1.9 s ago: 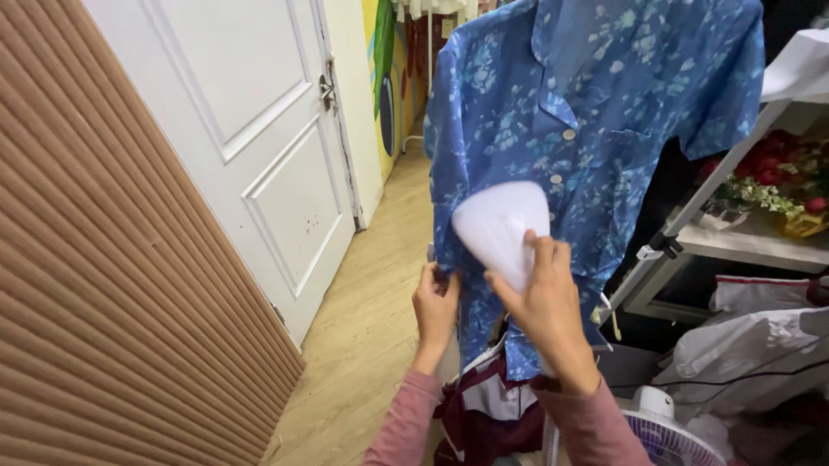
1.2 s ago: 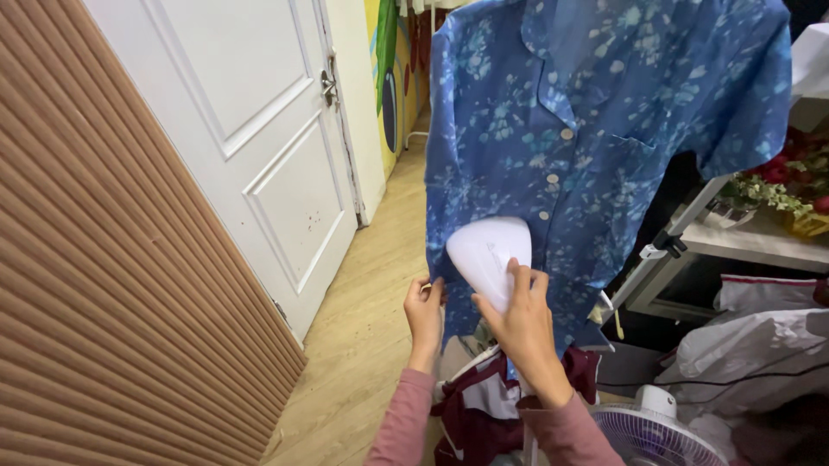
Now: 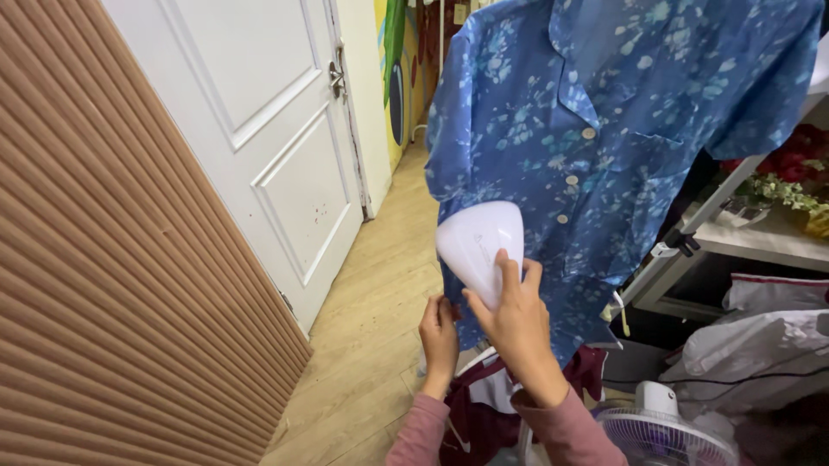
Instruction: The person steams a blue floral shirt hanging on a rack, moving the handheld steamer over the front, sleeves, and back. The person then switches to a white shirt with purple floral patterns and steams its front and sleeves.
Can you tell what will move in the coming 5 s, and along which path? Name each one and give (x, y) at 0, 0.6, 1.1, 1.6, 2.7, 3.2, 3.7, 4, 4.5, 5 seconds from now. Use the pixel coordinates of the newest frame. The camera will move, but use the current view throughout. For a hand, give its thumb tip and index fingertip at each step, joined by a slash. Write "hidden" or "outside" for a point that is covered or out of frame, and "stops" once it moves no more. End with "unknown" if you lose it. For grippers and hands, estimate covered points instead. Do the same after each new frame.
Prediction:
white handheld garment steamer: (483, 250) (498, 278) (530, 296) (631, 291) (623, 213) (625, 201) (625, 191) (701, 91) (616, 195) (583, 268)
blue floral shirt: (583, 140) (574, 141) (569, 139) (566, 135) (552, 140) stops
left hand: (445, 299)/(452, 299) (432, 288)/(437, 292) (425, 282)/(428, 276) (531, 270)/(545, 264) (524, 284)/(544, 262) (534, 288)/(554, 265) (529, 288)/(549, 265) (532, 289)/(550, 268) (528, 284)/(549, 262) (522, 287)/(530, 274)
right hand: (469, 294)/(503, 252) (484, 316)/(516, 277) (518, 332)/(558, 301) (607, 343)/(678, 303) (607, 264)/(664, 220) (605, 256)/(667, 206) (602, 242)/(669, 190) (658, 150)/(751, 87) (599, 246)/(657, 192) (570, 312)/(613, 264)

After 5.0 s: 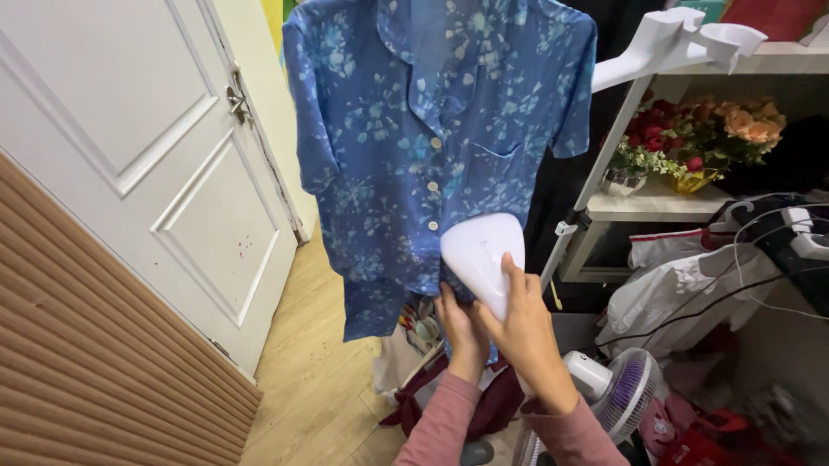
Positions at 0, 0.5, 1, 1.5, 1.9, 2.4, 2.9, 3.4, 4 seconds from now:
white handheld garment steamer: (484, 260) (491, 270) (491, 273) (468, 309) (427, 270) (392, 303) (405, 299) (411, 291) (426, 348)
blue floral shirt: (434, 145) (440, 146) (441, 143) (441, 143) (458, 151) (449, 159) (450, 177) stops
blue floral pajama pants: (378, 308) (378, 308) (378, 308) (378, 308) (378, 308) (378, 308) (378, 308) (390, 344) (402, 337)
left hand: (443, 287)/(451, 273) (468, 287)/(472, 282) (432, 298)/(438, 288) (345, 269)/(336, 254) (359, 291)/(358, 286) (358, 308)/(362, 303) (396, 327)/(394, 312) (414, 343)/(418, 334) (424, 378)/(423, 377)
right hand: (480, 304)/(509, 252) (487, 313)/(514, 265) (484, 313)/(514, 267) (463, 350)/(493, 303) (422, 323)/(460, 275) (392, 351)/(419, 296) (403, 340)/(432, 292) (408, 332)/(436, 284) (423, 386)/(452, 338)

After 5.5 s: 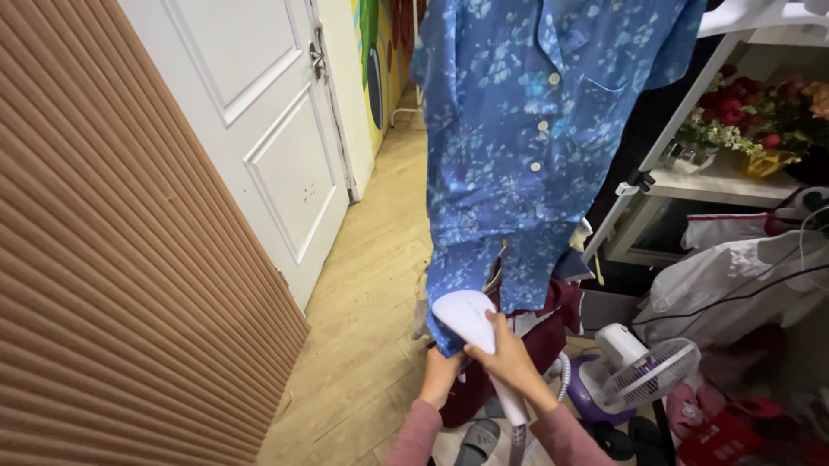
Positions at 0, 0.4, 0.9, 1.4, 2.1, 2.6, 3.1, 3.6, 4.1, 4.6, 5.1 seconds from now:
white handheld garment steamer: (469, 324) (492, 266) (477, 302) (461, 304) (454, 313) (452, 300) (466, 296) (472, 266) (449, 320) (500, 200) (463, 281)
blue floral pajama pants: (486, 272) (472, 293) (487, 263) (484, 254) (481, 261) (471, 257) (476, 258) (444, 295) (476, 265) (471, 277) (488, 253)
left hand: (467, 347)/(468, 343) (477, 361)/(475, 360) (467, 362)/(466, 356) (452, 343)/(462, 342) (444, 351)/(451, 350) (436, 351)/(437, 339) (432, 353)/(435, 339) (428, 355)/(429, 341) (431, 356)/(431, 341) (439, 363)/(447, 353) (435, 357)/(442, 345)
right hand: (466, 343)/(489, 306) (487, 289)/(515, 260) (474, 330)/(501, 293) (457, 327)/(482, 288) (454, 336)/(476, 301) (455, 325)/(475, 294) (461, 318)/(487, 287) (465, 286)/(495, 253) (449, 345)/(472, 306) (481, 211)/(522, 185) (457, 308)/(487, 275)

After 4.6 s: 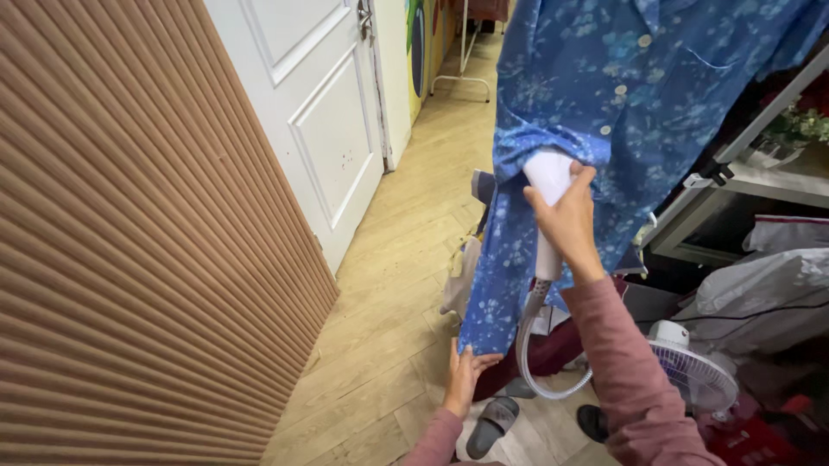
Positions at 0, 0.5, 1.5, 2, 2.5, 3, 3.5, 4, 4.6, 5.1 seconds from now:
white handheld garment steamer: (549, 181) (499, 263) (512, 234) (518, 256) (506, 295) (503, 300) (541, 317) (592, 260) (623, 272) (630, 230)
blue floral pajama pants: (512, 259) (530, 236) (494, 270) (498, 284) (525, 255) (550, 245) (547, 244) (612, 280) (646, 294) (644, 285)
left hand: (466, 342)/(473, 333) (462, 336)/(468, 325) (469, 337)/(475, 326) (470, 338)/(475, 327) (476, 323)/(478, 317) (505, 326)/(517, 326) (537, 340)/(548, 348) (585, 270)/(600, 287) (616, 281)/(630, 299) (623, 227)/(638, 250)
right hand: (528, 191)/(574, 167) (490, 289)/(524, 258) (501, 255)/(541, 227) (508, 281)/(544, 253) (497, 319)/(528, 290) (563, 307)/(568, 291) (579, 282)/(584, 284) (618, 333)/(609, 326) (640, 365)/(627, 354) (650, 373)/(637, 361)

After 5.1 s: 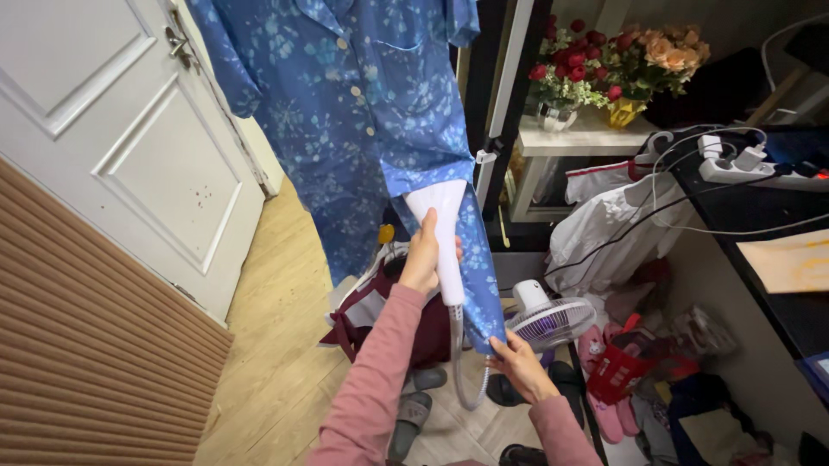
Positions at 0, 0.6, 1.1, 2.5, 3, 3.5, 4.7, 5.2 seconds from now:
white handheld garment steamer: (439, 214) (466, 281) (457, 255) (460, 251) (474, 291) (444, 255) (442, 268) (460, 284)
blue floral pajama pants: (473, 259) (445, 237) (423, 228) (479, 281) (447, 243) (476, 274) (474, 275) (462, 241)
left hand: (430, 213)/(453, 230) (464, 290)/(477, 300) (455, 267)/(468, 278) (459, 264)/(452, 275) (470, 305)/(466, 318) (439, 271)/(445, 280) (441, 278)/(453, 291) (459, 293)/(468, 305)
right hand: (492, 338)/(484, 330) (494, 332)/(489, 323) (496, 335)/(492, 326) (498, 339)/(494, 332) (502, 335)/(500, 334) (508, 331)/(508, 326) (495, 328)/(491, 322) (517, 326)/(509, 319)

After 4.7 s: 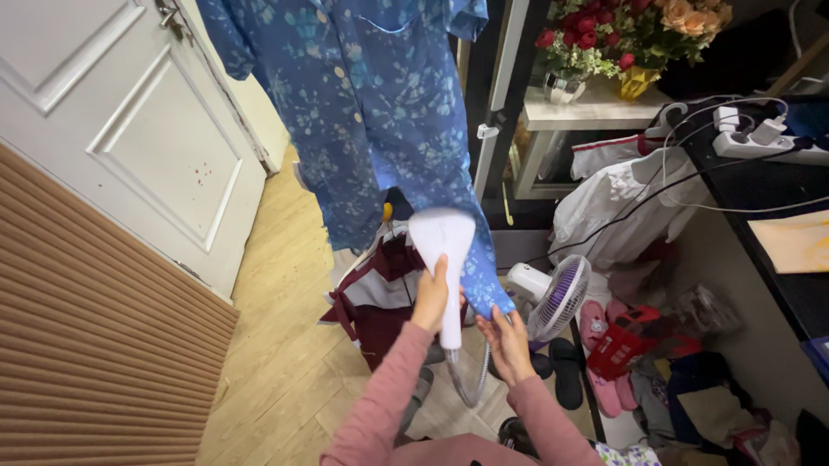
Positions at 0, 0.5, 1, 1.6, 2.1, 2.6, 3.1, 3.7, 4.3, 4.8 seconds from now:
white handheld garment steamer: (443, 246) (462, 262) (446, 213) (450, 232) (462, 278) (457, 278) (447, 241) (431, 202) (431, 205) (478, 288)
blue floral pajama pants: (477, 252) (466, 220) (493, 237) (510, 245) (461, 225) (458, 221) (496, 257) (474, 255) (445, 269) (343, 230)
left hand: (442, 257)/(455, 269) (461, 272)/(470, 283) (442, 218)/(457, 229) (448, 242)/(457, 253) (462, 289)/(471, 302) (453, 286)/(466, 303) (443, 252)/(454, 262) (426, 197)/(440, 208) (426, 201)/(440, 215) (477, 313)/(474, 306)
right hand: (497, 307)/(494, 300) (519, 305)/(512, 298) (519, 309)/(509, 302) (528, 308)/(518, 299) (518, 305)/(505, 299) (518, 308)/(507, 300) (522, 315)/(513, 303) (519, 316)/(509, 311) (518, 320)/(505, 315) (508, 324)/(489, 322)

